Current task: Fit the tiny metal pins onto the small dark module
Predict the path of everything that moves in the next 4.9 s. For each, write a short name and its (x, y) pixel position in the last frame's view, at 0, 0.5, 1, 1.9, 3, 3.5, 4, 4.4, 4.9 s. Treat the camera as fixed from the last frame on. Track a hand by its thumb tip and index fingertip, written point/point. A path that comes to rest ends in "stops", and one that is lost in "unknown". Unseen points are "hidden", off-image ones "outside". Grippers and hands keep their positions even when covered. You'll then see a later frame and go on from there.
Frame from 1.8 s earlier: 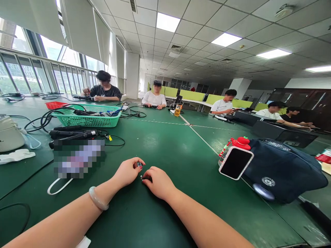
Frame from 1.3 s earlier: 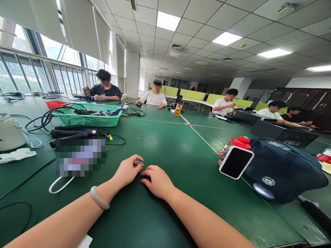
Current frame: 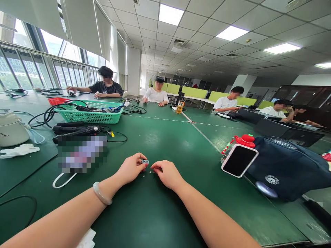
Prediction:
small dark module: (145, 162) (146, 163) (149, 164) (149, 163) (141, 156) (147, 165) (138, 154) (138, 154) (149, 162)
left hand: (149, 164)/(147, 161) (149, 164)/(148, 161) (152, 170)/(149, 164) (153, 168)/(149, 164) (147, 159)/(143, 156) (151, 170)/(149, 165) (142, 156)/(139, 153) (142, 156)/(139, 154) (150, 167)/(149, 162)
right hand: (156, 168)/(151, 169) (156, 177)/(155, 178) (154, 166)/(154, 168) (154, 164)/(153, 165) (149, 171)/(148, 174) (153, 163)/(150, 166) (150, 163)/(147, 162) (143, 161)/(144, 162) (157, 162)/(156, 165)

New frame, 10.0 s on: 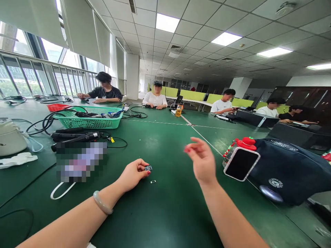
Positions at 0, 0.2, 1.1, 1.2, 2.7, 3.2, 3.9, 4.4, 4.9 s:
right hand: (187, 151)/(190, 141) (242, 141)/(229, 132) (154, 182)/(154, 184) (155, 180)/(154, 182) (158, 177)/(152, 180) unknown

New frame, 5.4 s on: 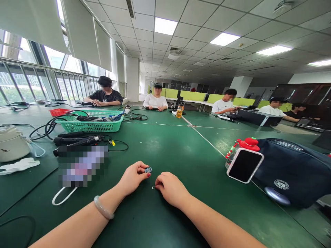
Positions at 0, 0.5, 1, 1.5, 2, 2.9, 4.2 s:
small dark module: (148, 170) (148, 171) (146, 168) (150, 171) (151, 173) (151, 177) (151, 176)
left hand: (151, 174)/(149, 170) (151, 175)/(149, 170) (150, 172)/(147, 169) (152, 176)/(150, 171) (153, 178)/(151, 172) (153, 181)/(151, 176) (155, 176)/(157, 173)
right hand: (158, 185)/(156, 189) (159, 185)/(157, 189) (203, 148)/(189, 143) (160, 188)/(158, 187) (159, 186)/(156, 190) (161, 185)/(161, 188) (154, 178)/(155, 178)

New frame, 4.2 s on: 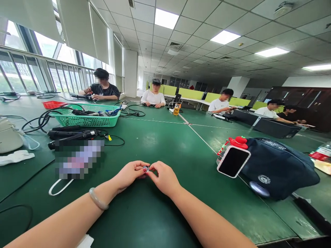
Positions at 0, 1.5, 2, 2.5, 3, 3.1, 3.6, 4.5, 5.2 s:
left hand: (149, 169)/(151, 167) (121, 155)/(124, 155) (151, 168)/(154, 167) (149, 165)/(151, 165) (147, 164)/(150, 165) (148, 166)/(150, 165) (149, 170)/(152, 163) (149, 173)/(154, 165) (149, 173)/(155, 164)
right hand: (148, 171)/(150, 171) (156, 170)/(154, 171) (149, 179)/(149, 173) (151, 179)/(151, 178) (152, 172)/(151, 172) (152, 172)/(152, 173) (154, 170)/(152, 169) (154, 170)/(154, 166) (153, 171)/(155, 165)

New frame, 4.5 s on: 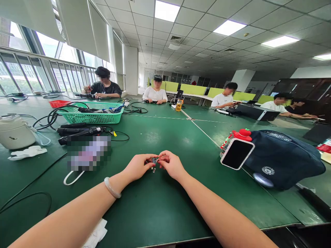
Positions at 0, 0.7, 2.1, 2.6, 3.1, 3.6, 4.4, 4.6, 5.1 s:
small dark module: (155, 161) (155, 161) (149, 157) (148, 158) (151, 161) stops
left hand: (154, 164)/(159, 157) (154, 165)/(160, 156) (150, 159)/(151, 157) (150, 160)/(150, 158) (154, 163)/(153, 161) stops
right hand: (159, 162)/(159, 158) (158, 162)/(159, 157) (153, 167)/(152, 167) (154, 163)/(155, 165) (156, 157)/(157, 160) (153, 161)/(153, 163) stops

